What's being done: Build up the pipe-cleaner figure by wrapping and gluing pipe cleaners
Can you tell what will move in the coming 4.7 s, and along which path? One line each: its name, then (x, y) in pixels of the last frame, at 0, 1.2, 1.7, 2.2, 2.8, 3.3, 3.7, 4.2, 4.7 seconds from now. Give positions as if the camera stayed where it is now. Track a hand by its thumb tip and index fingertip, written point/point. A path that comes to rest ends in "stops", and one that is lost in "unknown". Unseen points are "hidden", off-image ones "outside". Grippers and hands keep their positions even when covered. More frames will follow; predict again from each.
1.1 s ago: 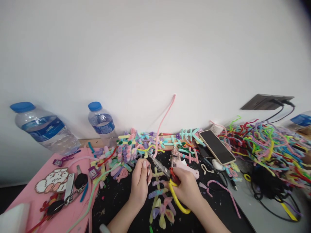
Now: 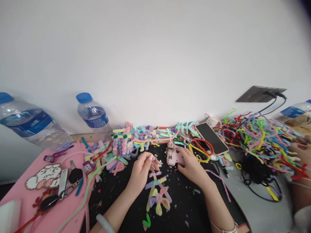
pink glue gun: (174, 157) (195, 160) (183, 175) (180, 173) (174, 165) (170, 166) stops
pastel pipe-cleaner figure: (156, 184) (155, 177) stops
short pink pipe-cleaner piece: (153, 157) (147, 157) (150, 160) (154, 168) (147, 156) stops
left hand: (153, 156)/(155, 161) (150, 157)/(148, 164) (152, 158)/(150, 166) (158, 167)/(154, 175) (149, 156)/(149, 162) stops
right hand: (182, 164)/(175, 151) (198, 172)/(195, 169) (191, 189)/(187, 185) (185, 188)/(185, 187) (177, 178)/(177, 178) (174, 177)/(178, 181) (174, 177)/(178, 180) (174, 176)/(176, 180) (176, 176)/(179, 179)

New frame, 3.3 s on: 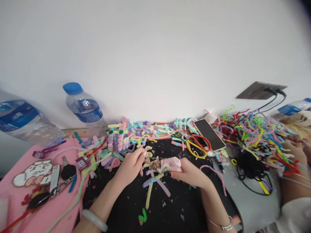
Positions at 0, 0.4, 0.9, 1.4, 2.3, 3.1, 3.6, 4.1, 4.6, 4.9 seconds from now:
pink glue gun: (168, 165) (168, 164) (167, 165) (169, 164) (168, 165) (170, 168) (170, 168) (170, 168) (181, 157) (179, 152)
right hand: (171, 173)/(175, 177) (171, 173)/(175, 176) (171, 173)/(173, 176) (173, 172)/(176, 175) (172, 173)/(177, 177) (175, 177)/(180, 178) (175, 177)/(181, 178) (176, 176)/(180, 177) (181, 164)/(180, 164) (183, 159)/(178, 150)

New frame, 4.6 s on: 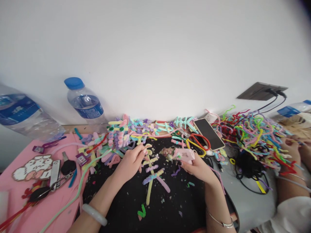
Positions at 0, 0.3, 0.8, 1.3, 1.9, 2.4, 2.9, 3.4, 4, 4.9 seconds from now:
pink glue gun: (181, 155) (179, 150) (174, 152) stops
short pink pipe-cleaner piece: (145, 150) (145, 149) (151, 157) (154, 160) (152, 161) (151, 162) (151, 163) hidden hidden (150, 163)
left hand: (147, 150)/(147, 156) (146, 149)/(147, 154) (151, 156)/(147, 165) (152, 157)/(148, 167) (147, 154)/(147, 158) (147, 155)/(147, 158) (146, 155)/(147, 158) (147, 155)/(147, 158) (146, 155)/(148, 159) (136, 145)/(137, 146)
right hand: (180, 162)/(179, 162) (182, 157)/(178, 148) (165, 159)/(162, 156) (158, 162)/(155, 161) (156, 163)/(152, 164) (156, 163)/(152, 163) (155, 163)/(151, 165) (155, 164)/(151, 166) (154, 165)/(149, 166) (158, 160)/(153, 161)

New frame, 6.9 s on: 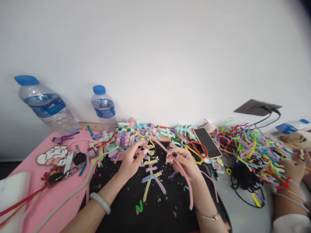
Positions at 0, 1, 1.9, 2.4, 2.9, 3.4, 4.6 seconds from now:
long pink pipe cleaner: (180, 166) (188, 162) (215, 182) (210, 187) (205, 194) (201, 199) (204, 203)
left hand: (145, 149)/(147, 143) (145, 149)/(147, 154) (154, 160)/(155, 163) (155, 161)/(156, 165) (155, 162)/(156, 167) (154, 163)/(152, 169) (155, 160)/(151, 168)
right hand: (175, 153)/(170, 154) (177, 151)/(174, 158) (162, 160)/(160, 166) (161, 161)/(159, 167) (161, 161)/(161, 168) (158, 164)/(159, 171) (158, 163)/(159, 174)

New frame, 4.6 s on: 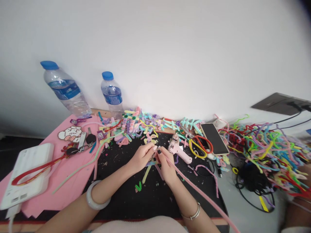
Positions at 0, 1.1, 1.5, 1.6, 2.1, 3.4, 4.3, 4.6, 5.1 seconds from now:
long pink pipe cleaner: (200, 192) (183, 194) (189, 193) (191, 193) (182, 191) (189, 192) (200, 191) (201, 193) (193, 195)
left hand: (156, 147)/(151, 155) (154, 149)/(151, 155) (155, 146)/(154, 155) (155, 146)/(153, 155) (157, 148)/(153, 156) (155, 147)/(151, 156) (156, 147)/(151, 156) (143, 136)/(145, 144) (155, 149)/(151, 157)

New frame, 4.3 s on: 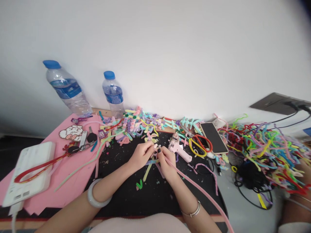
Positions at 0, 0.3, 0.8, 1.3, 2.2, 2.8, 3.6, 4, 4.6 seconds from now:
long pink pipe cleaner: (200, 188) (201, 190) (194, 192) (203, 189) (200, 175) (201, 170) (190, 152) (186, 144) (168, 135)
left hand: (156, 145)/(152, 154) (144, 135)/(146, 143) (155, 147)/(152, 155) (156, 145)/(155, 154) (157, 146)/(155, 153) (158, 150)/(157, 152) (159, 148)/(158, 154) (161, 152)/(159, 155) (154, 146)/(154, 151)
right hand: (159, 150)/(160, 160) (164, 149)/(164, 158) (158, 152)/(162, 161) (159, 150)/(162, 160) (162, 150)/(165, 160) (161, 150)/(164, 159) (165, 147)/(168, 157) (165, 145)/(167, 154) (201, 148)/(199, 140)

